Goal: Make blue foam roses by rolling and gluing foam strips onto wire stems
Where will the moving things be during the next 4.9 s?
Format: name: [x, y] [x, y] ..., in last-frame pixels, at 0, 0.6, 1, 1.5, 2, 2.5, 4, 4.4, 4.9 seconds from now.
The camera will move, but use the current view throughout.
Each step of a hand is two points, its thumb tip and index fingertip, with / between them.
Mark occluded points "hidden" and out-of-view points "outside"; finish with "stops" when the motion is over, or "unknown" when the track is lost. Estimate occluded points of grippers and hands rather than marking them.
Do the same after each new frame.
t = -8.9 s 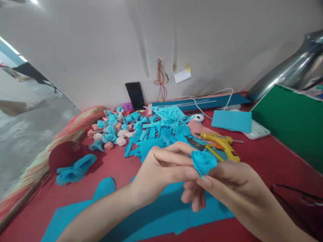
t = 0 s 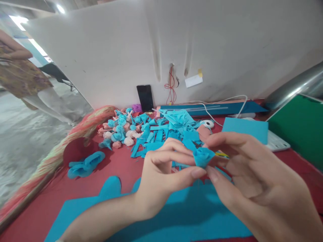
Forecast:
blue foam rose on wire stem: [203, 157] [197, 151] [189, 141] [198, 150] [211, 172] [215, 178] [204, 157] [212, 153] [210, 152]
left hand: [206, 172]/[203, 169] [197, 162]/[199, 165] [188, 153]/[191, 159] [194, 159]/[204, 164] [211, 180]/[230, 175] [204, 178]/[236, 163] [208, 192]/[207, 153] [205, 176]/[207, 164] [201, 164]/[199, 172]
right hand: [209, 164]/[209, 148] [223, 148]/[212, 153] [205, 151]/[202, 152] [192, 166]/[194, 189] [197, 173]/[187, 185] [196, 175]/[178, 174] [194, 172]/[192, 194] [187, 173]/[184, 178] [193, 167]/[189, 177]

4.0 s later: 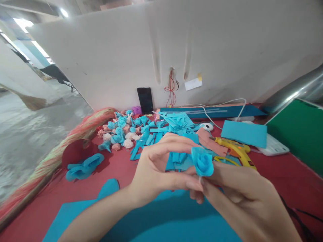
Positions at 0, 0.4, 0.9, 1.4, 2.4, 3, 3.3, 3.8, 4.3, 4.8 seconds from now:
blue foam rose on wire stem: [202, 162] [210, 157] [208, 157] [214, 141] [215, 147] [212, 138] [210, 140] [209, 129] [205, 128] [201, 141]
left hand: [205, 197]/[205, 158] [203, 181]/[205, 169] [199, 169]/[197, 177] [167, 146]/[173, 166] [192, 155]/[203, 151] [179, 135]/[192, 135] [185, 144]/[180, 147] [184, 140]/[186, 146] [180, 135]/[175, 147] [182, 141]/[188, 133]
right hand: [192, 177]/[190, 198] [185, 178]/[183, 182] [191, 172]/[188, 181] [200, 159]/[195, 169] [201, 156]/[195, 170] [201, 155]/[194, 166] [196, 154]/[190, 168] [199, 143]/[194, 151] [195, 140]/[189, 150] [193, 149]/[184, 159]

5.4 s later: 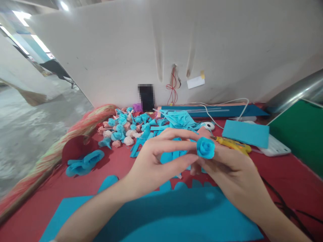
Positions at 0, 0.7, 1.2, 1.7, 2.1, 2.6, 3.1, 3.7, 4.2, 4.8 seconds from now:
blue foam rose on wire stem: [205, 148] [210, 159] [212, 161] [211, 167] [205, 154] [204, 152] [214, 166] [197, 142] [201, 147] [200, 146]
left hand: [195, 157]/[213, 153] [205, 166]/[216, 160] [204, 167]/[219, 161] [202, 168]/[218, 163] [201, 163]/[214, 166] [206, 163]/[205, 168] [207, 174]/[216, 168] [196, 149]/[188, 175] [199, 156]/[200, 176] [201, 155]/[210, 156]
right hand: [194, 155]/[190, 170] [196, 158]/[204, 184] [196, 160]/[202, 185] [195, 162]/[202, 188] [195, 165]/[197, 190] [193, 168]/[195, 194] [195, 166]/[208, 196] [195, 163]/[189, 170] [202, 161]/[209, 187] [199, 161]/[198, 173]

